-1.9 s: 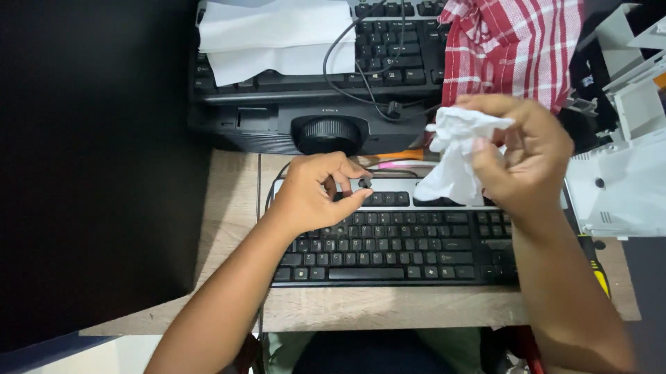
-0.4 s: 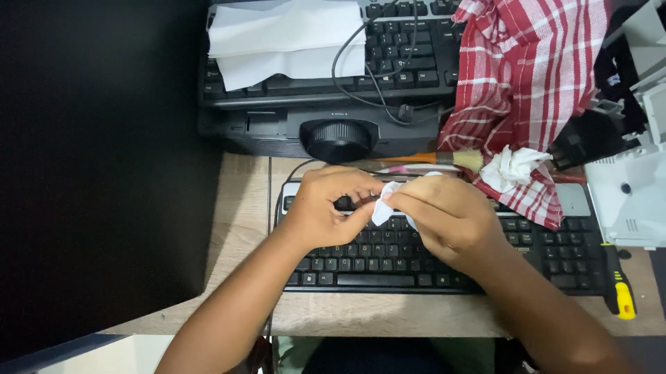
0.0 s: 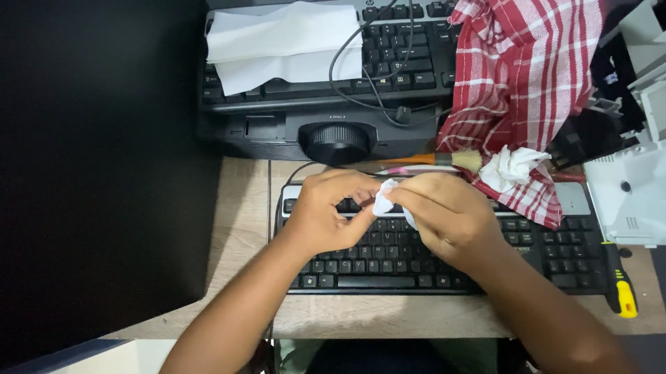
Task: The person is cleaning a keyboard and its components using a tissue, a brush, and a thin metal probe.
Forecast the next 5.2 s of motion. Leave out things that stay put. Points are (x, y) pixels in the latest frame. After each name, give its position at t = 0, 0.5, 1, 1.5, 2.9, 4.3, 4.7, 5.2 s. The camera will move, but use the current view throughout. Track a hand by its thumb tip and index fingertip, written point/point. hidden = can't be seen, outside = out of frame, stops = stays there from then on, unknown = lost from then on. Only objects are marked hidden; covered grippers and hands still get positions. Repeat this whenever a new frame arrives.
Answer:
small black keycap: hidden hidden (376, 188) hidden hidden (378, 174) (383, 191) hidden
loose white tissue: (387, 199) (388, 202) (419, 199) (400, 230) (396, 219) (400, 224) (400, 231) (394, 235)
left hand: (381, 201)/(385, 191) (379, 203)/(385, 194) (381, 194)/(382, 179) (386, 198)/(396, 187) (377, 193)/(381, 177) (376, 181)/(379, 160) (386, 203)/(388, 177) (385, 202)/(373, 188)
right hand: (405, 191)/(385, 197) (404, 190)/(384, 196) (430, 180)/(420, 180) (397, 194)/(396, 190) (404, 185)/(394, 187) (409, 184)/(405, 178) (402, 185)/(405, 184) (397, 189)/(394, 185)

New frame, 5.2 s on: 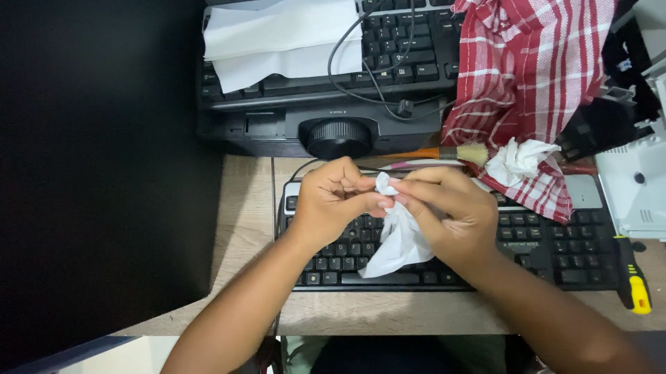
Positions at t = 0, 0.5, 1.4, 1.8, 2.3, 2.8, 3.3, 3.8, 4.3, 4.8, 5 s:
small black keycap: hidden hidden (392, 185) (386, 185) (383, 177) (383, 180) (379, 175) (384, 182) (380, 173) (386, 181) (386, 184)
loose white tissue: (396, 234) (402, 233) (407, 228) (400, 229) (400, 222) (399, 226) (398, 228) (400, 226) (406, 217) (403, 226) (402, 227)
left hand: (387, 199)/(375, 186) (392, 197)/(377, 190) (393, 196)/(382, 189) (390, 193)/(382, 174) (386, 187)/(375, 171) (387, 189)/(376, 174) (386, 185)/(376, 171) (387, 190)/(377, 177) (381, 177)/(383, 155) (386, 189)/(382, 171) (385, 191)/(381, 173)
right hand: (399, 187)/(396, 183) (400, 187)/(399, 182) (401, 184)/(405, 178) (399, 185)/(400, 181) (403, 184)/(404, 177) (397, 185)/(396, 178) (401, 184)/(399, 177) (400, 186)/(398, 180) (410, 179)/(410, 170) (400, 184)/(400, 181) (401, 183)/(400, 181)

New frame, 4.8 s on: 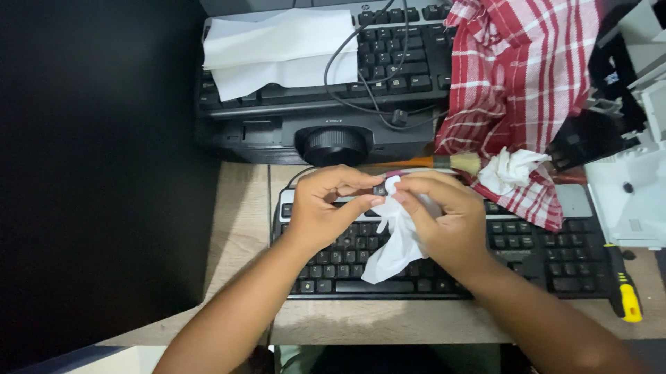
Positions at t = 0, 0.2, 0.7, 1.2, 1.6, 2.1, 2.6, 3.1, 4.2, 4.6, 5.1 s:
small black keycap: (380, 189) (379, 192) (377, 191) (378, 186) (377, 191) (374, 185) (373, 187) (372, 180) (376, 198) (366, 182) (363, 186)
loose white tissue: (396, 234) (396, 235) (397, 240) (399, 244) (393, 247) (394, 245) (393, 242) (407, 235) (401, 240) (405, 228) (393, 243)
left hand: (379, 197)/(376, 179) (378, 199)/(375, 181) (381, 198)/(378, 180) (379, 192)/(376, 171) (379, 197)/(377, 176) (376, 196)/(370, 177) (374, 197)/(371, 176) (373, 190)/(368, 172) (380, 210)/(369, 190) (375, 194)/(369, 169) (372, 190)/(362, 176)
right hand: (393, 192)/(394, 189) (395, 191)/(393, 189) (395, 192)/(390, 190) (393, 188)/(389, 186) (393, 191)/(388, 189) (387, 191)/(383, 188) (385, 191)/(381, 184) (393, 181)/(386, 176) (389, 190)/(386, 178) (402, 179)/(403, 169) (386, 192)/(379, 190)

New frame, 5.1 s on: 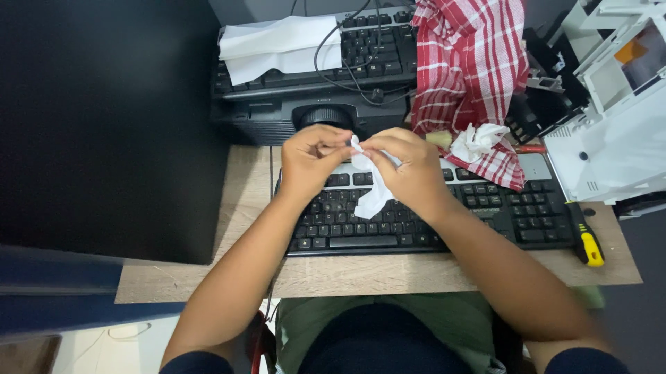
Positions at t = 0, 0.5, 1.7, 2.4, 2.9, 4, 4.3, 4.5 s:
small black keycap: (349, 143) (325, 125) hidden hidden hidden hidden hidden hidden
loose white tissue: (373, 183) (458, 167) (462, 136) stops
orange-handled brush: (436, 139) (436, 139) (319, 197) (313, 201) (306, 205) (310, 193) (306, 195) (311, 198)
left hand: (356, 148)/(347, 134) (330, 132)/(322, 119) (316, 156)/(315, 154) stops
right hand: (367, 148)/(361, 145) (459, 125)/(458, 117) (331, 202)/(335, 200) (337, 199)/(338, 199) (335, 193)/(330, 196) (334, 198)/(330, 193) (331, 202)/(328, 197) (340, 197)/(336, 194)

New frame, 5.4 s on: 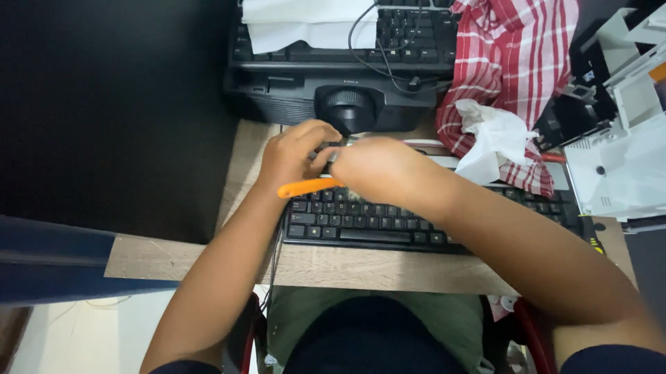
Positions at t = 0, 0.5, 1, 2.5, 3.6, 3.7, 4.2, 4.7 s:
orange-handled brush: (321, 186) (317, 207) (328, 185) (358, 155) (397, 158) (393, 142) (343, 176) (320, 212)
right hand: (353, 174)/(349, 175) (349, 176)/(354, 189) (350, 197)/(346, 195) (366, 179)/(370, 172) (416, 168)/(420, 165) (411, 161)/(410, 151) (351, 196)/(359, 193) (337, 204)/(340, 203)

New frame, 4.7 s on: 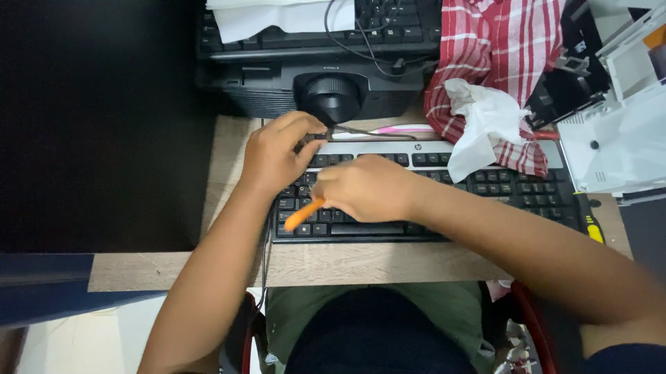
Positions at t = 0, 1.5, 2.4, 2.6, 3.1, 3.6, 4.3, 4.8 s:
loose white tissue: (485, 125) (478, 121) (446, 108) (419, 118) (374, 138) (370, 142) (367, 139) (364, 143)
orange-handled brush: (308, 211) (439, 146) stops
left hand: (320, 144)/(320, 135) (323, 134)/(323, 127) (354, 125)/(353, 113) (351, 122)/(345, 93) (358, 128)/(350, 113) (357, 138)/(344, 122) (353, 129)/(341, 117) (351, 131)/(340, 119)
right hand: (325, 200)/(328, 199) (452, 145)/(491, 149) (462, 107)/(469, 105) (419, 125)/(410, 119) (357, 140)/(350, 117) (358, 144)/(352, 131) (351, 154)/(345, 134) (349, 157)/(344, 135)

